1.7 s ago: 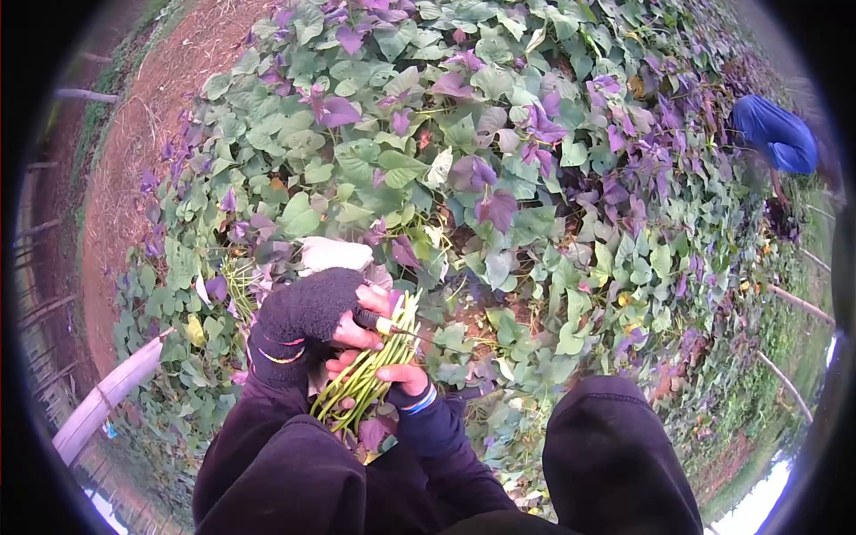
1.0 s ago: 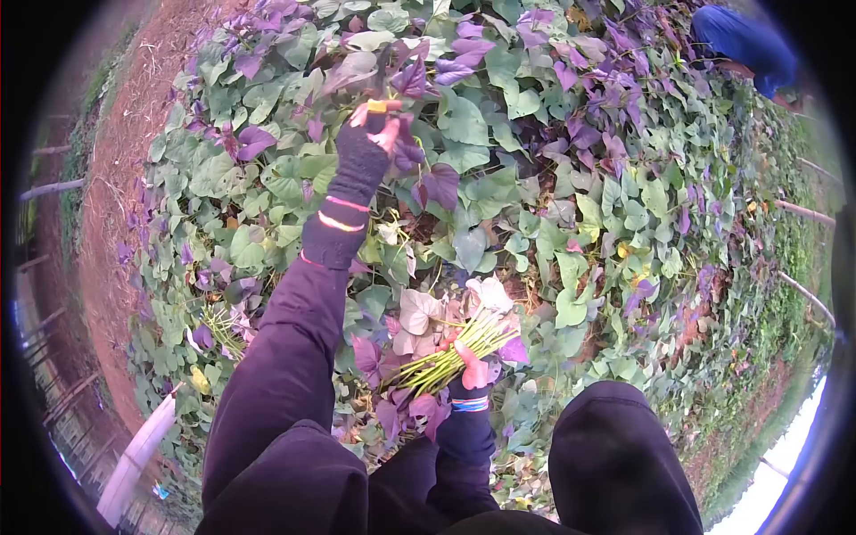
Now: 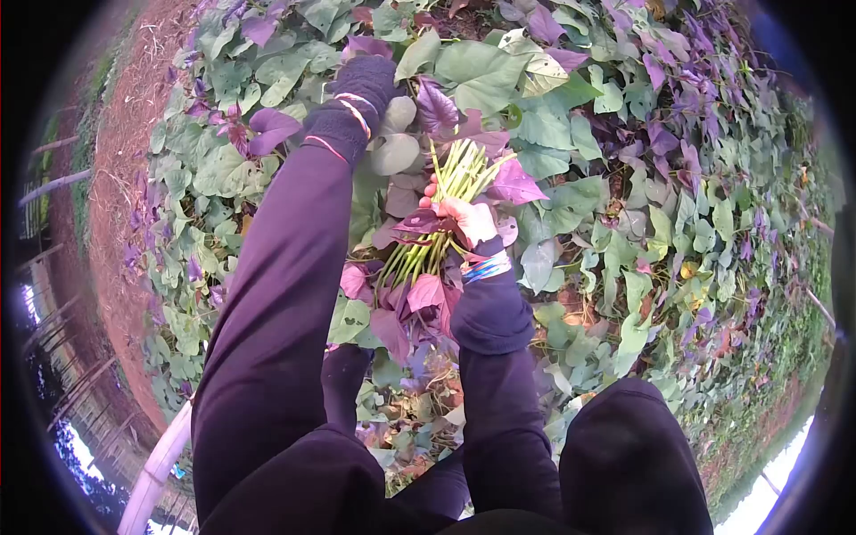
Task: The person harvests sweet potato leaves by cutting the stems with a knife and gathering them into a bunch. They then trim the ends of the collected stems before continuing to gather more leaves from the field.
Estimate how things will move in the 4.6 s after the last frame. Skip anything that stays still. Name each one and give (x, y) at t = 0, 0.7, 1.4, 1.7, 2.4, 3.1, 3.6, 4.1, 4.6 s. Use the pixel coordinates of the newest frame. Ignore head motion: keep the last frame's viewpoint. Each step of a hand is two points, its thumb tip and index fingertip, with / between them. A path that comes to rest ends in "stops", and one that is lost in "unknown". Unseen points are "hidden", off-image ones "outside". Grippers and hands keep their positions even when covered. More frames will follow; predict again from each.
bunch of sweet potato stems with leaves: (441, 227) (482, 443) (621, 466) (625, 461) (560, 478) (614, 507) (620, 494) outside (694, 433)
small knife with black and yellow handle: (478, 282) (486, 318) (637, 460) (631, 386) hidden hidden hidden hidden (710, 229)
left hand: (378, 78)/(378, 66) (502, 338)/(496, 307) (635, 464)/(640, 449) (637, 400)/(631, 391) (312, 430)/(304, 406) outside/(419, 531) (444, 472)/(436, 437) (369, 79)/(352, 69) (707, 251)/(704, 221)
right hand: (441, 203)/(432, 188) (497, 448)/(480, 424) (618, 466)/(622, 440) (635, 469)/(638, 458) (552, 478)/(550, 466) (599, 507)/(598, 504) (601, 496)/(599, 493) (561, 528)/(558, 527) (694, 424)/(686, 427)

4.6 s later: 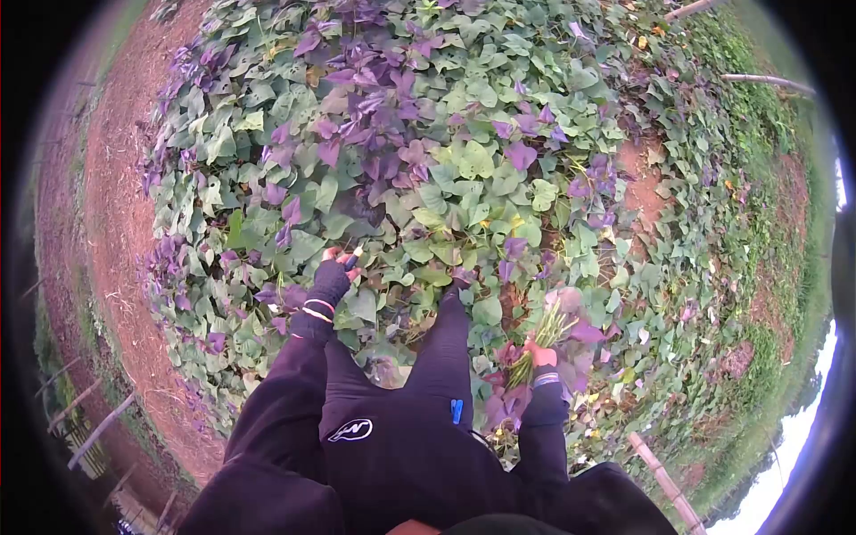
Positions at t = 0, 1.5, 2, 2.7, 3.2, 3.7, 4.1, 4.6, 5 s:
bunch of sweet potato stems with leaves: (538, 348) (460, 255) (486, 297) (479, 289) (455, 275) (407, 271) (421, 256) (458, 243) (468, 265)
small knife with black and yellow handle: (356, 254) (471, 279) (410, 223) (438, 218) (394, 210) (393, 263) (372, 198) (419, 236) (443, 212)
left hand: (356, 271)/(348, 256) (460, 282)/(470, 259) (409, 236)/(405, 224) (447, 228)/(442, 231) (405, 219)/(399, 216) (387, 273)/(385, 258) (388, 205)/(388, 204) (419, 247)/(421, 237) (431, 218)/(433, 212)
right hand: (523, 344)/(529, 346) (458, 245)/(453, 252) (479, 314)/(480, 304) (483, 304)/(478, 287) (446, 285)/(445, 272) (406, 288)/(401, 272) (424, 263)/(424, 256) (448, 247)/(453, 241) (462, 273)/(468, 262)

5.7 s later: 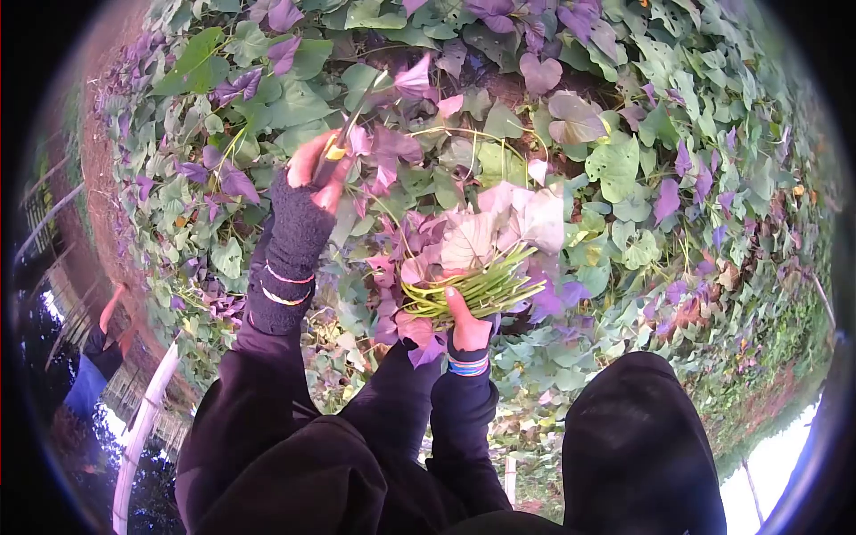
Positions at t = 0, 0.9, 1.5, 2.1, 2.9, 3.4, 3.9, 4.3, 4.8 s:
bunch of sweet potato stems with leaves: (465, 278) (521, 292) (481, 288) (468, 286) (409, 259) (415, 228) (367, 203) (397, 228) (402, 197)
small knife with black and yellow handle: (336, 151) (367, 190) (453, 338) (423, 208) (429, 153) (390, 200) (300, 108) (321, 170) (365, 167)
left hand: (356, 172)/(350, 145) (378, 211)/(372, 204) (433, 332)/(450, 317) (425, 228)/(419, 211) (420, 184)/(423, 173) (373, 211)/(381, 194) (275, 132)/(280, 120) (324, 181)/(320, 179) (348, 172)/(360, 140)
right hand: (445, 293)/(453, 273) (510, 297)/(517, 289) (456, 309)/(461, 297) (440, 310)/(443, 288) (415, 275)/(417, 243) (419, 207)/(413, 209) (355, 213)/(348, 204) (371, 257)/(367, 235) (401, 205)/(405, 185)

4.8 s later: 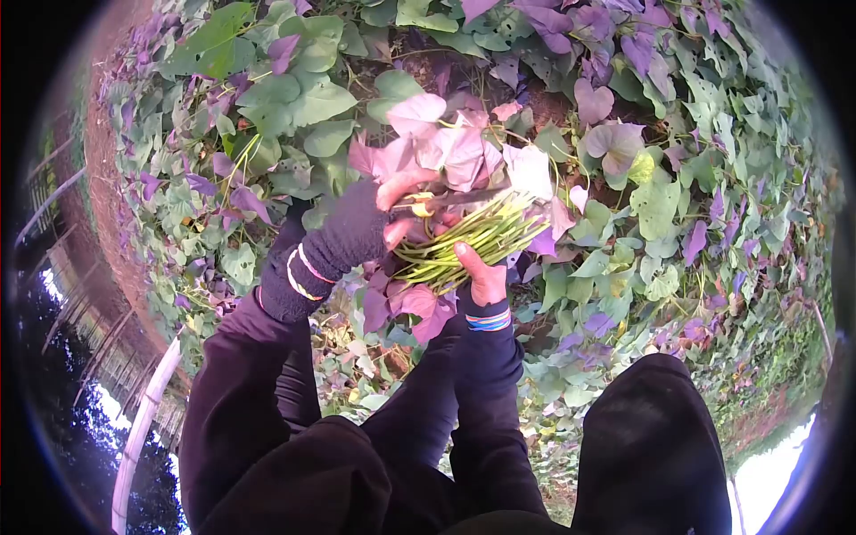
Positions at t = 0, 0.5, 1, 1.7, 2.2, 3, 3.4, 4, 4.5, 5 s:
bunch of sweet potato stems with leaves: (461, 241) (443, 232) (460, 249) (462, 347) (440, 363) (264, 323) (394, 213) (355, 192) (353, 284) (337, 273)
small knife with black and yellow handle: (423, 205) (412, 114) (376, 69) (456, 233) (421, 260) (213, 191) (163, 111) (319, 55) (312, 154) (313, 292)
left hand: (402, 207)/(419, 172) (437, 135)/(440, 124) (405, 92)/(406, 76) (428, 248)/(436, 232) (422, 282)/(421, 263) (222, 234)/(232, 210) (191, 114)/(188, 95) (307, 79)/(305, 65) (323, 172)/(327, 163) (284, 292)/(283, 259)
right hand: (458, 247)/(460, 224) (468, 241)/(458, 220) (474, 247)/(470, 239) (448, 368)/(454, 346) (410, 396)/(414, 371) (279, 341)/(279, 295) (376, 220)/(389, 196) (377, 192)/(362, 164) (383, 311)/(362, 274) (351, 314)/(355, 264)

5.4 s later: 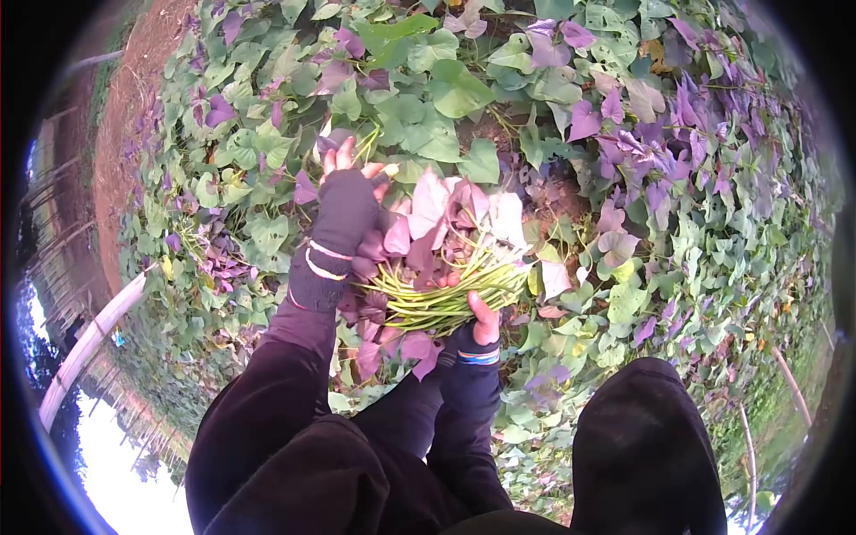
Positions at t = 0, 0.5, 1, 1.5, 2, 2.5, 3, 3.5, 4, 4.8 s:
bunch of sweet potato stems with leaves: (439, 284) (393, 209) (428, 242) (500, 290) (544, 325) (534, 286) (515, 147) (523, 180) (547, 272) (555, 310)
small knife with black and yellow handle: (388, 170) (387, 243) (432, 222) (478, 201) (577, 269) (592, 145) (549, 134) (518, 48) (544, 197) (633, 186)
left hand: (375, 187)/(375, 168) (369, 249)/(378, 232) (302, 152)/(296, 148) (488, 216)/(486, 198) (569, 289)/(572, 280) (576, 144)/(592, 137) (534, 126)/(553, 116) (511, 57)/(510, 43) (545, 219)/(552, 198) (622, 191)/(629, 185)
right hand: (471, 294)/(460, 275) (369, 209)/(368, 215) (410, 258)/(407, 249) (465, 304)/(480, 287) (557, 343)/(549, 308) (542, 281)/(540, 268) (521, 137)/(509, 133) (504, 181)/(506, 168) (526, 276)/(537, 260) (558, 315)/(561, 302)

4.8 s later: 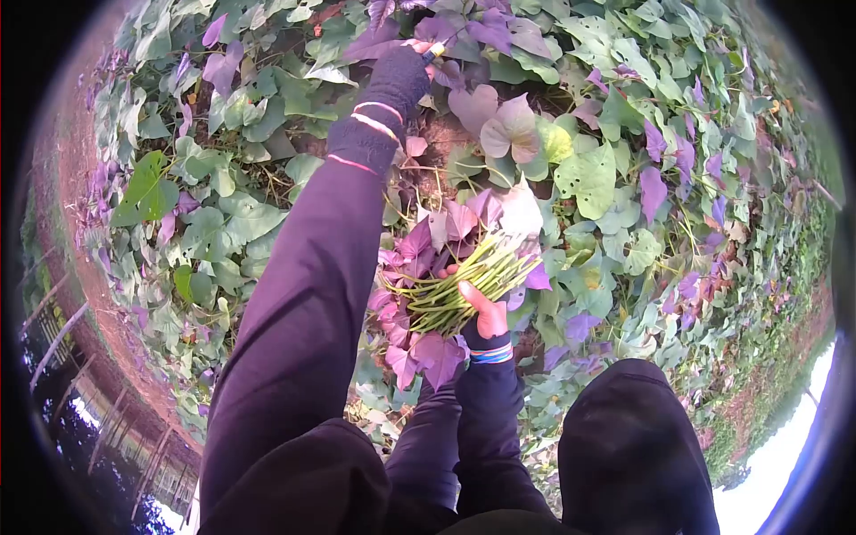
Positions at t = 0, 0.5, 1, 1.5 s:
bunch of sweet potato stems with leaves: (457, 281) (457, 164) (478, 200) (348, 332)
small knife with black and yellow handle: (436, 51) (474, 245) (445, 50) (179, 177)
left hand: (430, 70)/(432, 55) (446, 227)/(473, 209) (432, 57)/(431, 48) (200, 185)/(197, 163)
right hand: (463, 286)/(463, 264) (478, 176)/(451, 165) (491, 203)/(481, 209) (337, 369)/(329, 324)

